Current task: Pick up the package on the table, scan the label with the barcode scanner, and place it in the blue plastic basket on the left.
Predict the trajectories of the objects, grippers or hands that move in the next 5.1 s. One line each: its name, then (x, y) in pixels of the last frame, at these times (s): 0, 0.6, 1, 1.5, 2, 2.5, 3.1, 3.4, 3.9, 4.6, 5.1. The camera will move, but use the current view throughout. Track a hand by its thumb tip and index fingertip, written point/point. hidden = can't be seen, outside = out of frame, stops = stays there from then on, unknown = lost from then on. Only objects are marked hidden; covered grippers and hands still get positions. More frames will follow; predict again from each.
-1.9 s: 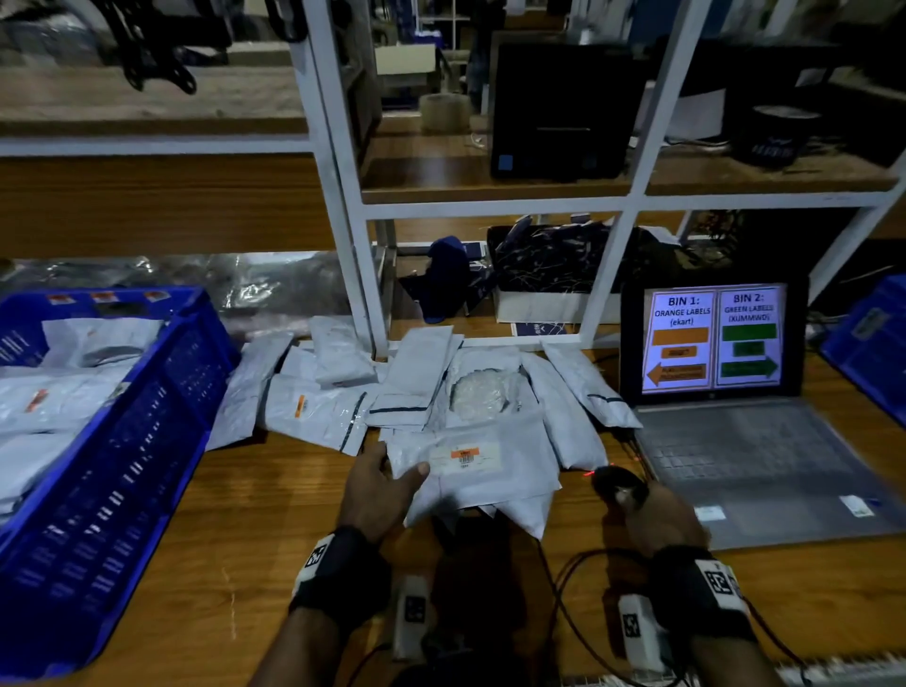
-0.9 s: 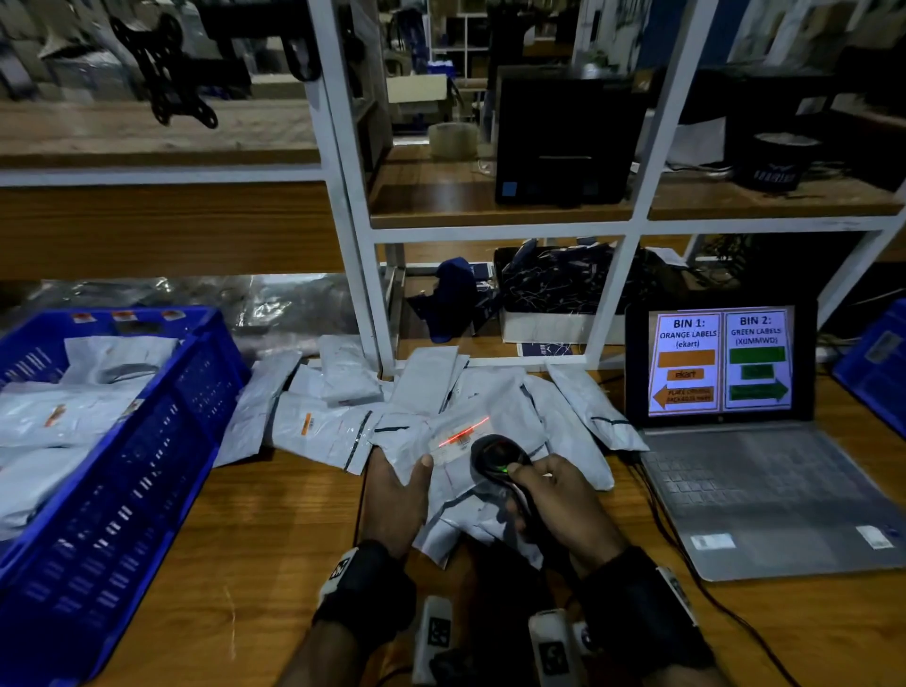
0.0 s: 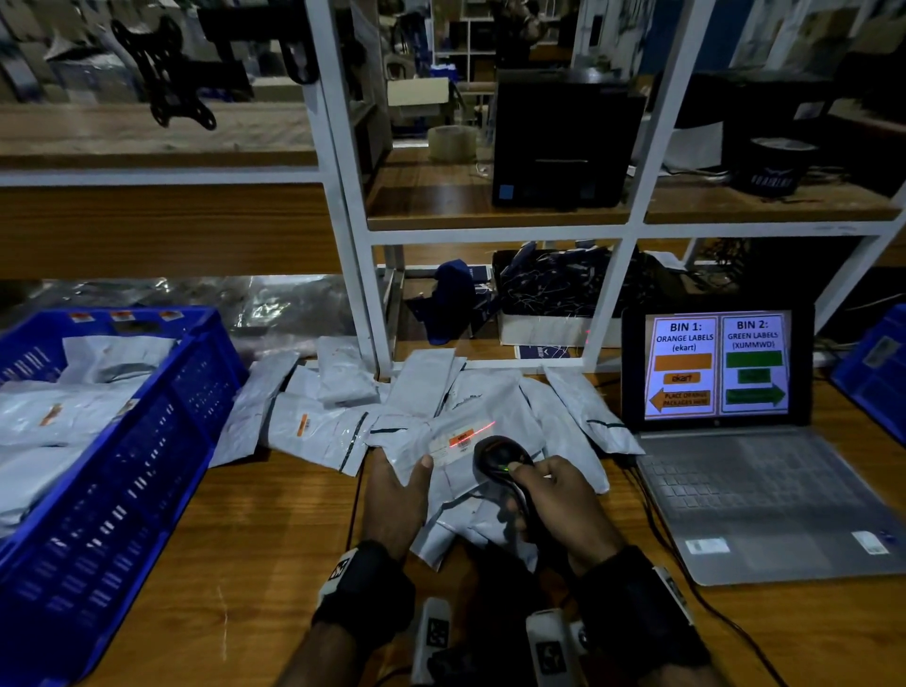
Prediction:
white package with orange label: (467, 443) (496, 435) (493, 438) (285, 435) (41, 463) (10, 469) (9, 473) (21, 468) (27, 465) (2, 465) (2, 465)
black handheld barcode scanner: (504, 465) (614, 495) (615, 501) (612, 513) stops
left hand: (427, 448)/(408, 442) (451, 438)/(440, 428) (443, 428)/(438, 427) (187, 424)/(190, 416) outside outside outside outside outside (30, 525)/(44, 497) outside
right hand: (515, 463)/(523, 487) (620, 517)/(623, 503) (619, 513)/(632, 502) (332, 444)/(356, 380) (62, 458)/(104, 415) outside/(50, 456) outside/(41, 453) outside/(40, 448) (16, 454)/(50, 447) (75, 466)/(74, 454) (42, 487)/(56, 444)

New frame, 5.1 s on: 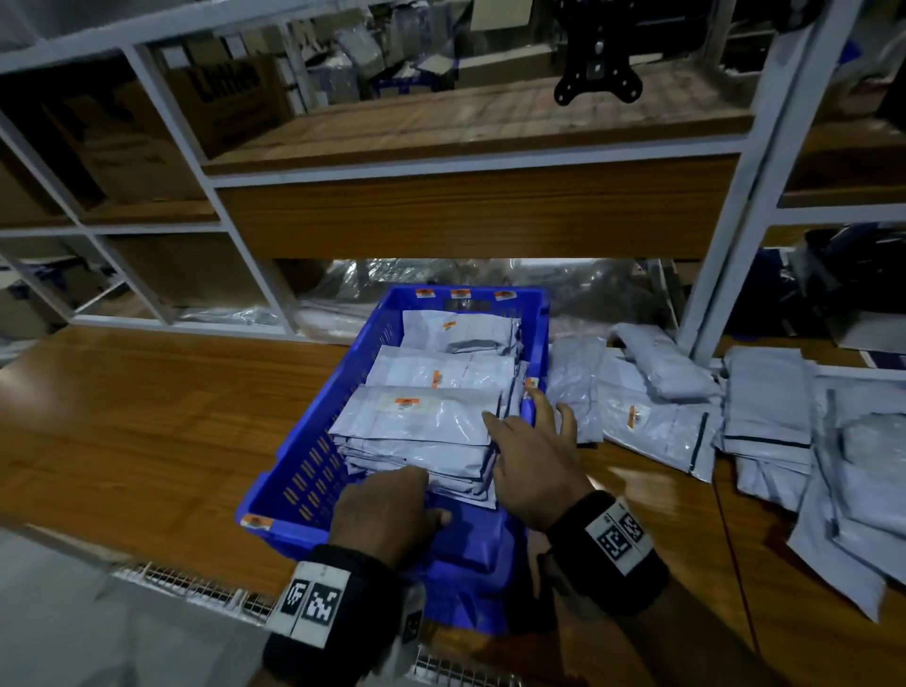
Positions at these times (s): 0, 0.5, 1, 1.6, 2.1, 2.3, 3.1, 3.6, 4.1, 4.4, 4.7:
white package with orange label and black stripe: (655, 428) (655, 428) (655, 428) (654, 421) (645, 457) (654, 480) (759, 514) (864, 513) outside outside outside
left hand: (451, 506)/(428, 486) (449, 508)/(434, 494) (440, 492)/(435, 483) (428, 487)/(426, 465) (408, 517)/(417, 508) (467, 549)/(452, 530) (742, 513)/(734, 508) (864, 511)/(855, 499) outside outside outside
right hand: (502, 453)/(490, 413) (495, 464)/(472, 455) (502, 463)/(482, 440) (640, 477)/(668, 432) (657, 500)/(681, 465) (673, 519)/(695, 495) (857, 591)/(868, 551) outside outside outside outside

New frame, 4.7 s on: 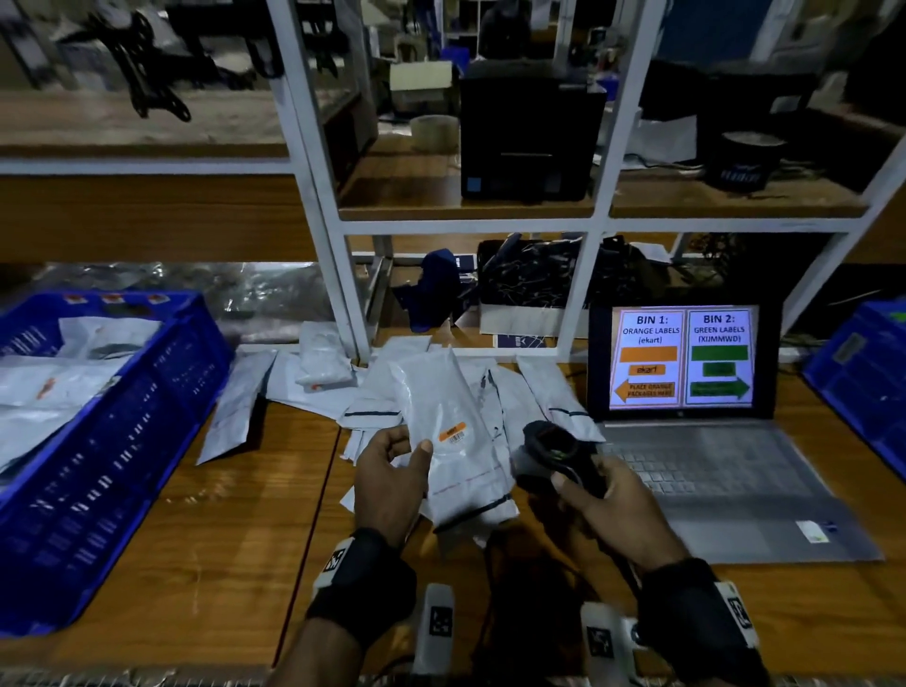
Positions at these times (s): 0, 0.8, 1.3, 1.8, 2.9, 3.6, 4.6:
white package with orange label and black stripe: (452, 438) (439, 429) (441, 429) (442, 430) (375, 437) (50, 443) outside
black handheld barcode scanner: (558, 456) (487, 452) (488, 454) (502, 453) (554, 506) hidden hidden
left hand: (424, 440)/(416, 433) (423, 429)/(413, 424) (422, 431)/(412, 425) (420, 432)/(410, 427) (348, 440)/(342, 431) (34, 464)/(14, 450) outside
right hand: (555, 474)/(566, 472) (502, 454)/(509, 502) (501, 452)/(508, 502) (516, 451)/(516, 497) (561, 541)/(562, 536) (83, 408)/(67, 358) outside

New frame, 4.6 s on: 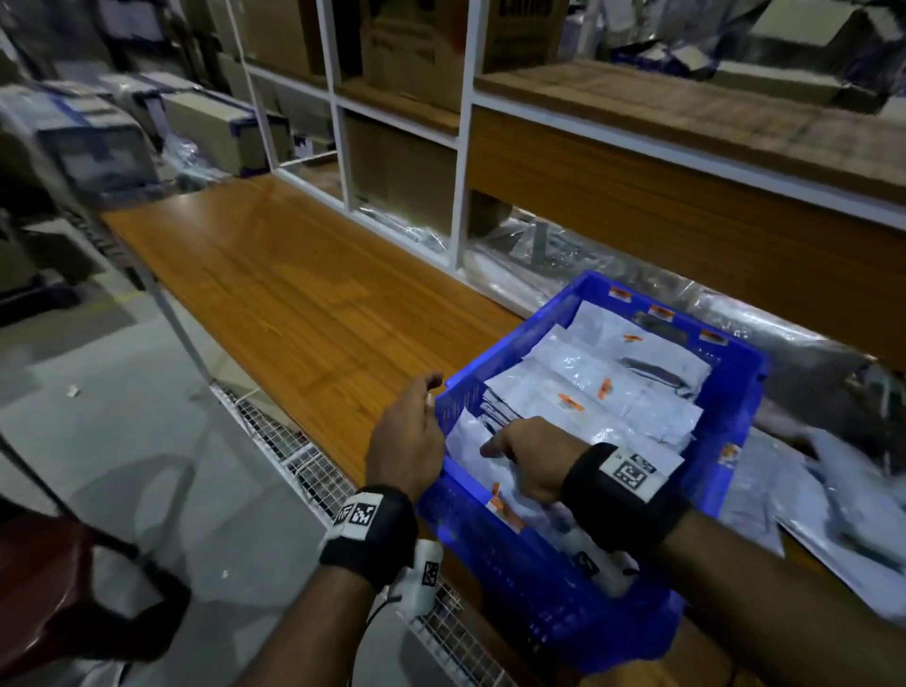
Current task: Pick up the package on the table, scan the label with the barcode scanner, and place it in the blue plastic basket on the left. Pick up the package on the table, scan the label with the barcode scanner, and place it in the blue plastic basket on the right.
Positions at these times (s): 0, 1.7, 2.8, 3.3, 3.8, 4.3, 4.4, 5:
white package with orange label and black stripe: (488, 460) (460, 468) (531, 507) stops
white package with green label: (753, 493) (753, 493) (753, 493) (753, 493) (758, 492) (833, 516) (890, 541) outside
left hand: (428, 394)/(441, 376) (424, 392)/(444, 376) (478, 391)/(484, 372) outside (786, 600)/(758, 512) (837, 548)/(844, 547) (886, 566)/(902, 561) outside
right hand: (530, 477)/(492, 458) (466, 499)/(464, 447) (593, 449)/(588, 418) outside outside outside outside outside

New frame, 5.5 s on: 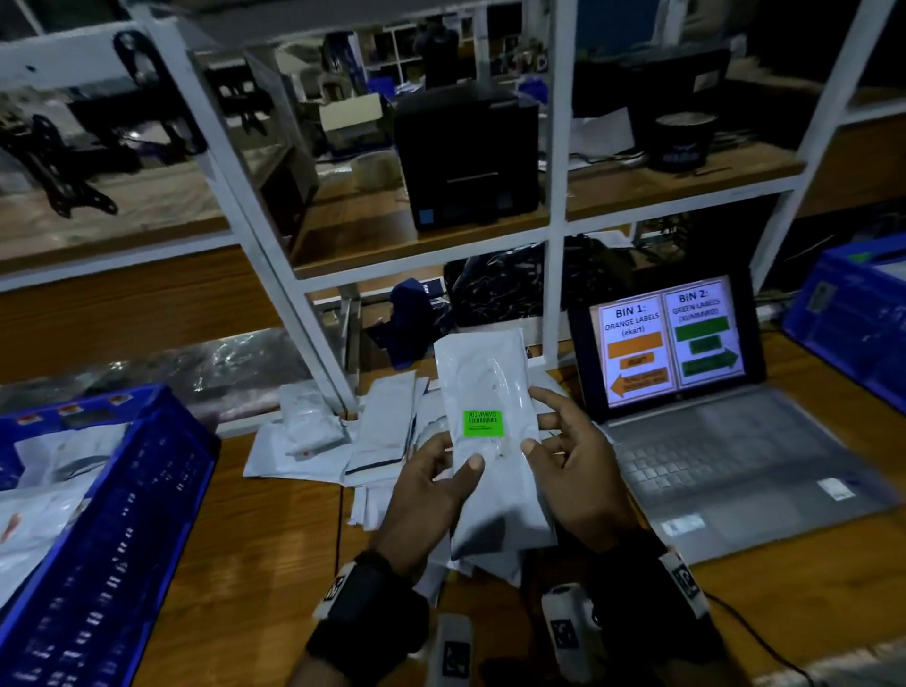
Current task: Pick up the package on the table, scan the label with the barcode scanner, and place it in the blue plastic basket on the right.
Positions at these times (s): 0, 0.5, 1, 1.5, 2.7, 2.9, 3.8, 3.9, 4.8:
white package with green label: (491, 439) (478, 454) (466, 450) (453, 437) (450, 431) (450, 431) (449, 426) (451, 429) (450, 516)
black handheld barcode scanner: hidden (588, 520) (587, 494) (502, 463) (495, 456) (494, 457) (497, 448) (524, 444) (589, 530)
left hand: (477, 457)/(480, 436) (465, 477)/(462, 452) (457, 476)/(454, 452) (459, 463)/(434, 426) (459, 463)/(432, 426) (461, 460)/(433, 423) (457, 457)/(430, 425) (454, 462)/(431, 430) (467, 558)/(437, 517)
right hand: (528, 440)/(530, 392) (597, 502)/(606, 496) (578, 490)/(596, 508) (506, 460)/(519, 486) (502, 451)/(502, 481) (502, 452)/(501, 480) (508, 445)/(515, 474) (528, 442)/(542, 471) (618, 530)/(625, 523)

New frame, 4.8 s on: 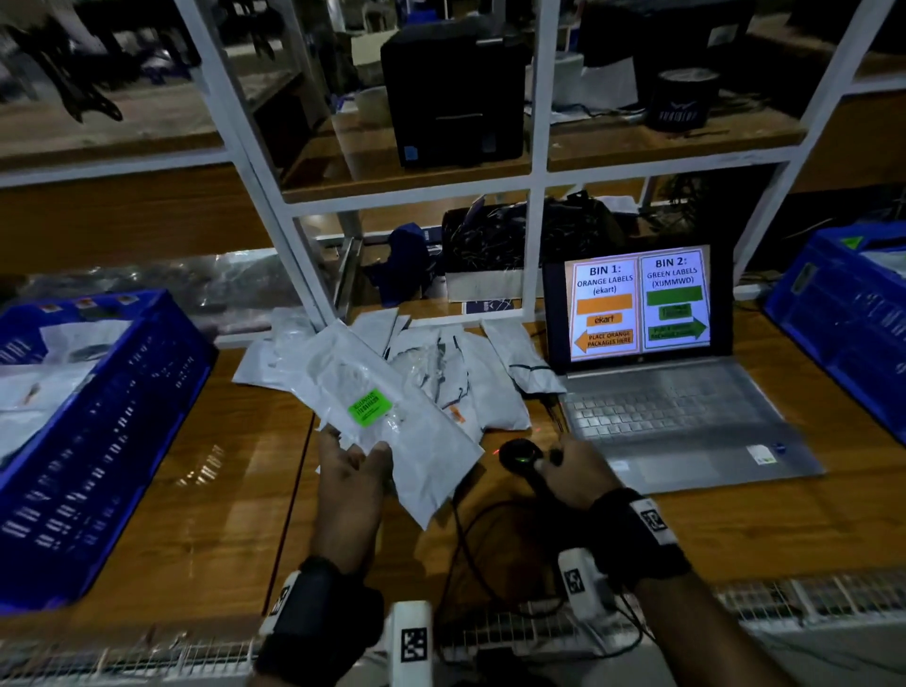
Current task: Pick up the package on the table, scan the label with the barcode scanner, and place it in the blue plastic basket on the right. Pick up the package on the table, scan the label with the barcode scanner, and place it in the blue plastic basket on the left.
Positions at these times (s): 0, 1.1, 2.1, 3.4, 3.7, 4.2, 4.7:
white package with green label: (382, 418) outside outside outside outside outside outside
left hand: (387, 449)/(369, 415) outside outside outside/(898, 280) outside outside (695, 486)/(691, 472)
right hand: (540, 458)/(549, 454) outside outside outside outside outside (782, 441)/(772, 429)

